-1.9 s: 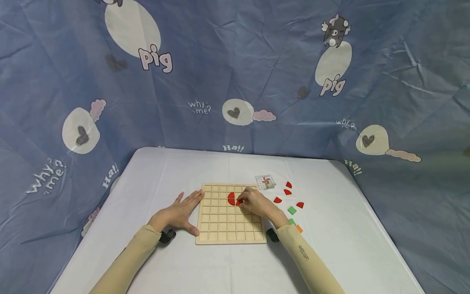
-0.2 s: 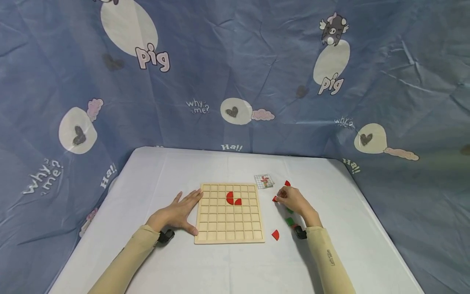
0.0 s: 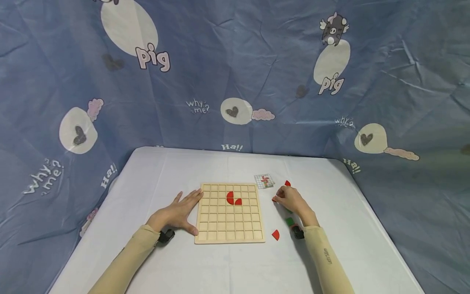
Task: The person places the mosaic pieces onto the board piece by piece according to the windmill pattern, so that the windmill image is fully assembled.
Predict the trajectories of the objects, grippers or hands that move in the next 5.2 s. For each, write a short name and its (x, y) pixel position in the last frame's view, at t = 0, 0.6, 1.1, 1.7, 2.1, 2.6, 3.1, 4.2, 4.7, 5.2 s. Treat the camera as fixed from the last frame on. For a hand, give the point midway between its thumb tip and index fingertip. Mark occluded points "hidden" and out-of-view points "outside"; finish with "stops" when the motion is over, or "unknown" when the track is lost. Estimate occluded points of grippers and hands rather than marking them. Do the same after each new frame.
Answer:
red quarter-circle tile: (275, 199) (275, 199) (275, 196) (274, 196) (266, 197) (252, 201) (247, 201) stops
right hand: (270, 197) (270, 199) (269, 198) (267, 198) (260, 199) (244, 202) (239, 202) (238, 202) (245, 197) (276, 191)

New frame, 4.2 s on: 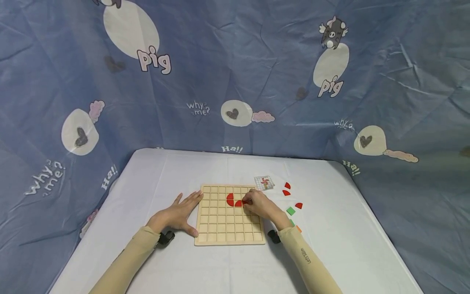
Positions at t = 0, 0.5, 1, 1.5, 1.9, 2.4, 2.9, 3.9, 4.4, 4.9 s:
red quarter-circle tile: (286, 193) (286, 193) (286, 193) (286, 192) (286, 192) (285, 194) (285, 194) (284, 194) (283, 193) (270, 195)
right hand: (238, 203) (245, 198) (276, 193) (283, 194) (281, 193) (281, 194) (280, 194) (279, 195) (277, 195) (264, 197)

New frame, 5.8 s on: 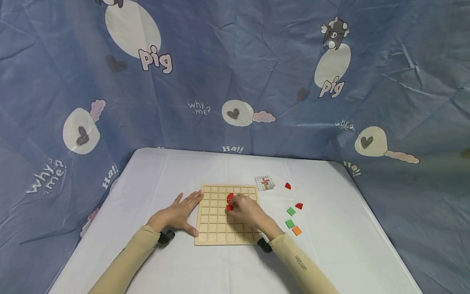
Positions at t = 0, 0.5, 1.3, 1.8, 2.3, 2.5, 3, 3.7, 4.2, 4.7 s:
right hand: (224, 209) (218, 213) (217, 210) (217, 210) (218, 208) (223, 204) (255, 189) (283, 183) stops

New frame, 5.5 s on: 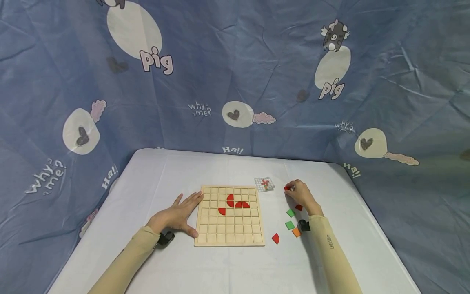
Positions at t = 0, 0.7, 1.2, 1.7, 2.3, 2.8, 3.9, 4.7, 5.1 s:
red quarter-circle tile: (287, 189) (288, 189) (281, 188) (261, 193) (238, 206) (230, 211) stops
right hand: (281, 189) (281, 191) (274, 190) (254, 194) (229, 207) (223, 213) (225, 211) (230, 209) (250, 204)

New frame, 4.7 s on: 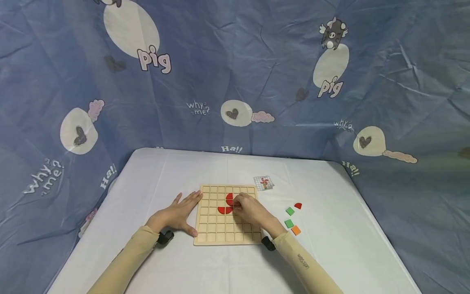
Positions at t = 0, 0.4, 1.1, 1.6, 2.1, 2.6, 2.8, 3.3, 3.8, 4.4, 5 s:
red quarter-circle tile: (298, 206) (298, 206) (298, 206) (298, 205) (298, 203) (300, 201) (299, 201) (299, 201) (300, 200) (281, 199) (248, 205)
right hand: (229, 208) (249, 202) (291, 198) (295, 205) (293, 205) (293, 204) (293, 203) (293, 203) (293, 203) (274, 200) (244, 207)

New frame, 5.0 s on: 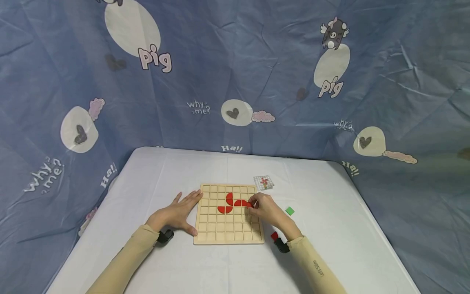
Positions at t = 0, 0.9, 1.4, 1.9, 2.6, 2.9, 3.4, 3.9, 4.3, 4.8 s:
red quarter-circle tile: (248, 205) (238, 209) stops
red quarter-circle tile: (275, 235) (275, 235) (275, 235) (275, 235) (275, 235) (275, 235) (275, 235) (275, 235) (274, 224) (273, 205)
right hand: (244, 207) (230, 211) (231, 209) (230, 210) (250, 202) (263, 207) (272, 223) (269, 235) (268, 225) (268, 207)

